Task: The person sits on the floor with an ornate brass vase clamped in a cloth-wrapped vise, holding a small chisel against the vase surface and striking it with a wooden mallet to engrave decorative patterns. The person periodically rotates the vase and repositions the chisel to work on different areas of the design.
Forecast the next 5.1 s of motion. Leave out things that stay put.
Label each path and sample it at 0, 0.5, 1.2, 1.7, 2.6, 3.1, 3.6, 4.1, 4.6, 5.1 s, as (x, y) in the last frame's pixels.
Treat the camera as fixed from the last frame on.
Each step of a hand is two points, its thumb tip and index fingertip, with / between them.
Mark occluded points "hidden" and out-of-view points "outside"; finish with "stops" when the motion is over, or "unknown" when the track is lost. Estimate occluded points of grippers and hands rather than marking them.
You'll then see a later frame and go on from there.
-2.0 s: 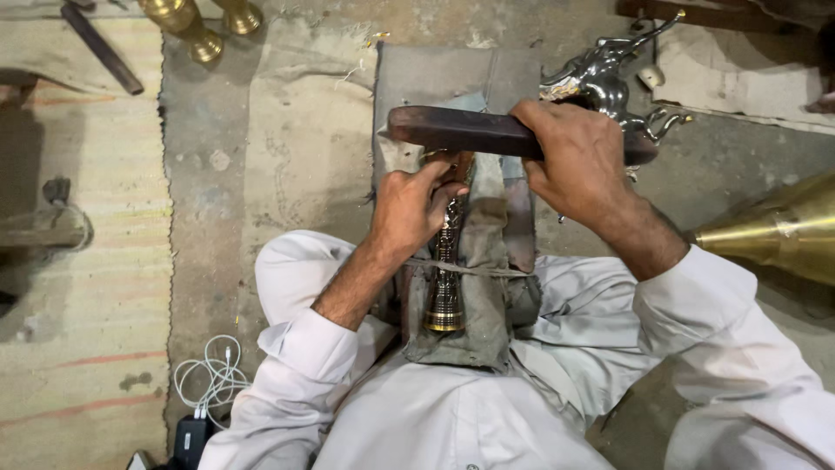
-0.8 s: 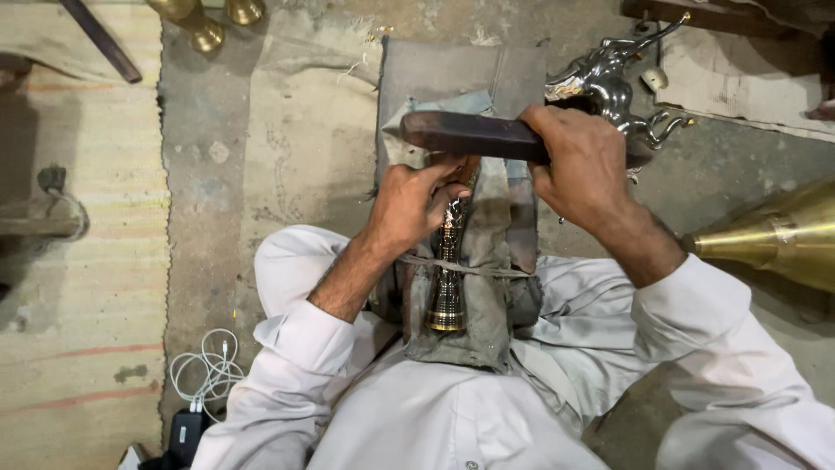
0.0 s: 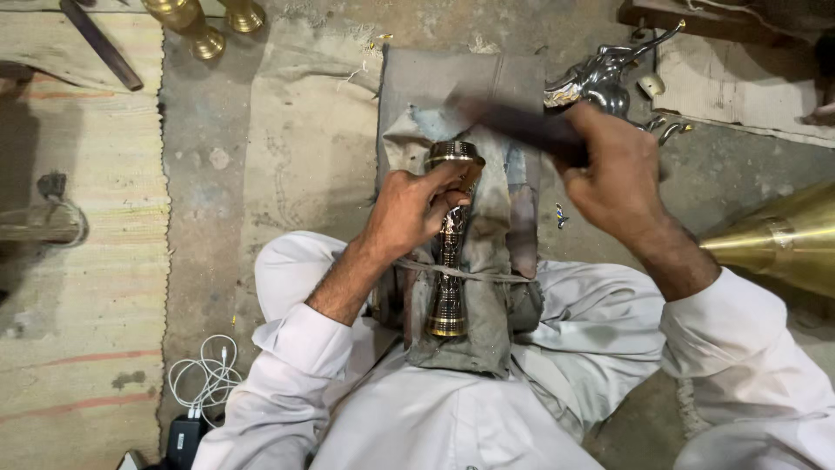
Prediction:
dark wooden mallet stick: (555, 136) (556, 157) (466, 136) (540, 137) (594, 198) (598, 208) (597, 212) (599, 215) (609, 223) (620, 231)
small brown chisel: (463, 180) (417, 175) (386, 194) (479, 175) (485, 179) (488, 182) (489, 184) (488, 186) stops
left hand: (465, 198)/(468, 159) (440, 183)/(436, 156) (401, 211)/(393, 185) (473, 195)/(488, 161) (476, 199)/(490, 167) (479, 199)/(493, 169) (475, 202)/(494, 173) (471, 202)/(495, 175) (471, 205)/(500, 181) (470, 204)/(500, 180)
right hand: (561, 155)/(570, 125) (550, 175)/(559, 150) (439, 162)/(469, 142) (515, 170)/(513, 148) (589, 211)/(599, 174) (592, 218)/(607, 186) (594, 219)/(608, 192) (595, 226)/(608, 201) (600, 231)/(619, 212) (598, 233)/(617, 211)

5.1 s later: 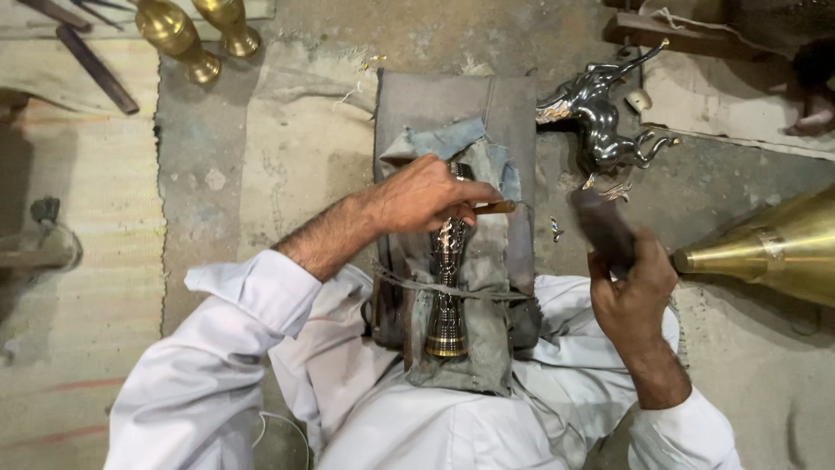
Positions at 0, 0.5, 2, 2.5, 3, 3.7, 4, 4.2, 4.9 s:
dark wooden mallet stick: (616, 245) (556, 257) (610, 223) (599, 225) (604, 240) (609, 197) (618, 183) (610, 198) (639, 175)
small brown chisel: (485, 209) (482, 189) (486, 196) (484, 201) (480, 189) stops
left hand: (466, 221)/(496, 197) (474, 207)/(492, 173) (474, 211)/(496, 184) (462, 215)/(497, 188) (470, 203)/(495, 180) (467, 200)/(483, 170) stops
right hand: (594, 247)/(611, 226) (534, 276)/(541, 254) (591, 228)/(605, 200) (595, 231)/(607, 206) (599, 249)/(597, 219) (606, 208)/(603, 176) (603, 190)/(618, 162) (613, 208)/(609, 176) (609, 200)/(619, 175)

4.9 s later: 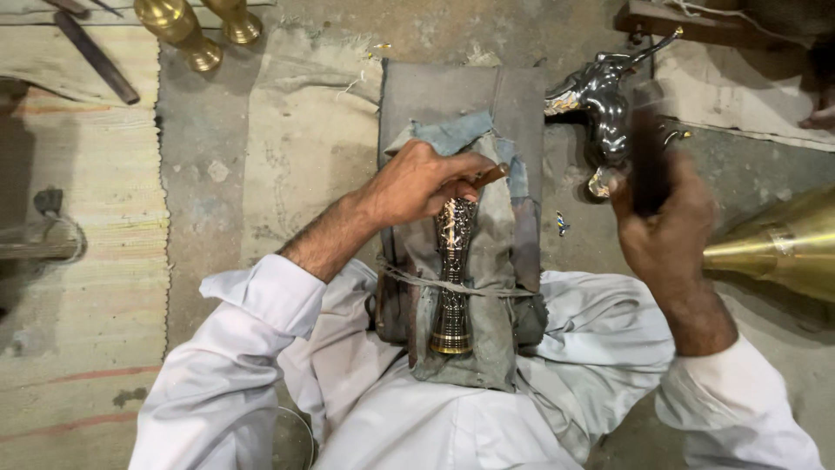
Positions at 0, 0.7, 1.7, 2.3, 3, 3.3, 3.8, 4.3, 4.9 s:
dark wooden mallet stick: (650, 170) (666, 171) (611, 178) (530, 243) (517, 266) (517, 261) (520, 261) (526, 275) (541, 264)
small brown chisel: (483, 180) (481, 175) (469, 171) (457, 256) (466, 256) (470, 250) (473, 252) (475, 266) (455, 162)
left hand: (468, 196)/(490, 167) (472, 198)/(483, 165) (465, 190)/(474, 159) (471, 271)/(472, 248) (480, 272)/(480, 241) (481, 266)/(479, 234) (485, 271)/(484, 241) (486, 285)/(487, 255) (462, 188)/(471, 148)
right hand: (618, 195)/(629, 170) (624, 183)/(642, 175) (607, 191)/(605, 152) (505, 256)/(510, 237) (493, 261)/(498, 257) (493, 254)/(499, 251) (496, 255)/(501, 250) (504, 271)/(508, 267) (528, 271)/(520, 247)

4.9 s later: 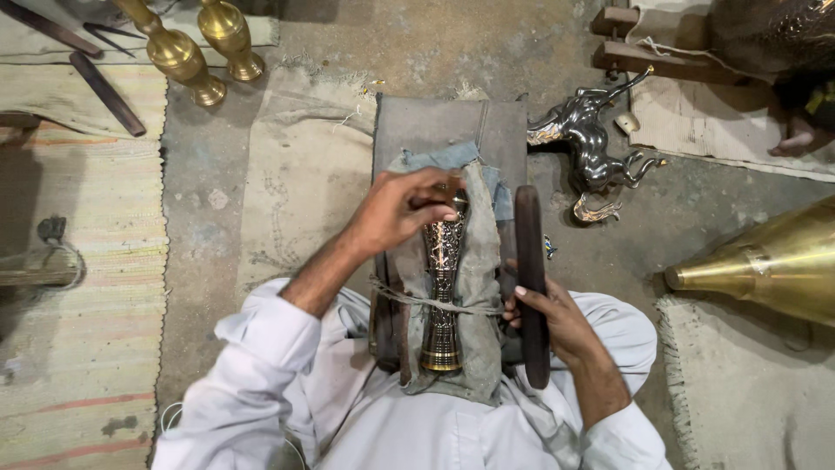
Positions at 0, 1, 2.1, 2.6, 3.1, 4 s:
dark wooden mallet stick: (531, 286) (584, 229) (620, 237) (576, 256) (540, 262) (605, 218)
small brown chisel: (445, 189) (478, 205) (480, 209) (446, 182) (452, 217) (478, 222)
left hand: (452, 214)/(459, 177) (467, 221)/(484, 194) (465, 224)/(493, 198) (449, 203)/(455, 169) (457, 238)/(460, 202) (471, 242)/(475, 214)
right hand: (518, 293)/(510, 270) (582, 245)/(585, 203) (591, 236)/(611, 217) (565, 274)/(573, 246) (526, 277)/(519, 260) (584, 239)/(598, 205)

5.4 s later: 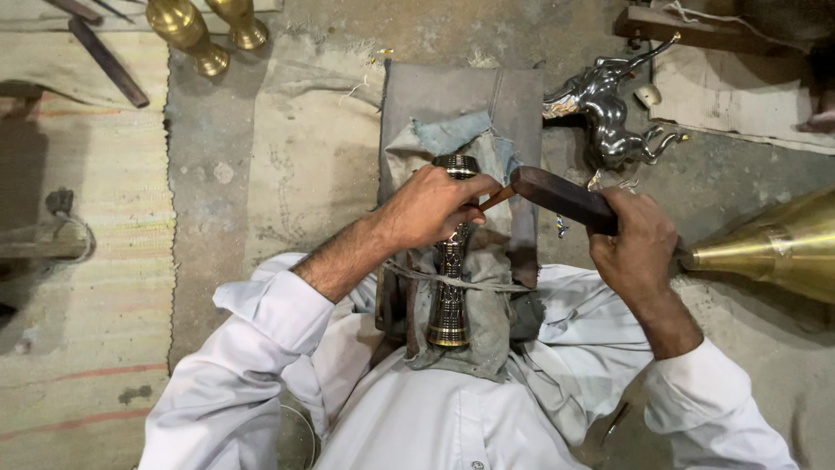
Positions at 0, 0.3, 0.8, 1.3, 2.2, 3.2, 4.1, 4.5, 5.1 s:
dark wooden mallet stick: (598, 214) (611, 214) (646, 209) (605, 223) (610, 207) (612, 193) (612, 200) (614, 211) (555, 259)
left hand: (482, 221)/(493, 190) (484, 222)/(499, 190) (485, 222)/(501, 194) (478, 222)/(488, 195) (476, 218)/(483, 192) (475, 215)/(485, 185) (474, 218)/(491, 190) (466, 216)/(486, 187) (479, 221)/(487, 189)
right hand: (591, 220)/(600, 194) (594, 215)/(609, 199) (602, 215)/(625, 201) (591, 231)/(608, 208) (600, 209)/(606, 183) (599, 198)/(608, 165) (607, 207)/(619, 184) (604, 219)/(609, 185) (532, 274)/(543, 256)

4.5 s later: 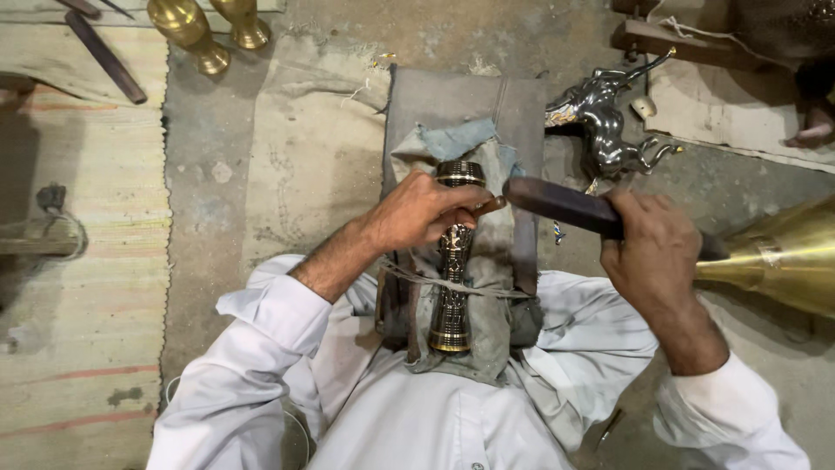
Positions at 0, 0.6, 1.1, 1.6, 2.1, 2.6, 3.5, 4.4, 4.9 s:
dark wooden mallet stick: (612, 219) (551, 265) (599, 214) (474, 177) (488, 159) (526, 177) (583, 170) (596, 124) (581, 119)
small brown chisel: (483, 209) (483, 205) (476, 194) (392, 225) (412, 217) (437, 216) (431, 227) stops
left hand: (466, 221)/(487, 193) (479, 226)/(487, 195) (473, 214)/(483, 182) (406, 244)/(399, 217) (424, 233)/(417, 206) (451, 229)/(437, 203) (444, 231)/(425, 214) (449, 229)/(429, 216) (451, 231)/(432, 216)
right hand: (601, 228)/(607, 194) (529, 280)/(539, 262) (580, 222)/(598, 190) (441, 193)/(472, 163) (456, 186)/(465, 175) (509, 206)/(510, 179) (560, 191)/(540, 161) (555, 146)/(525, 128) (544, 137)/(524, 124)

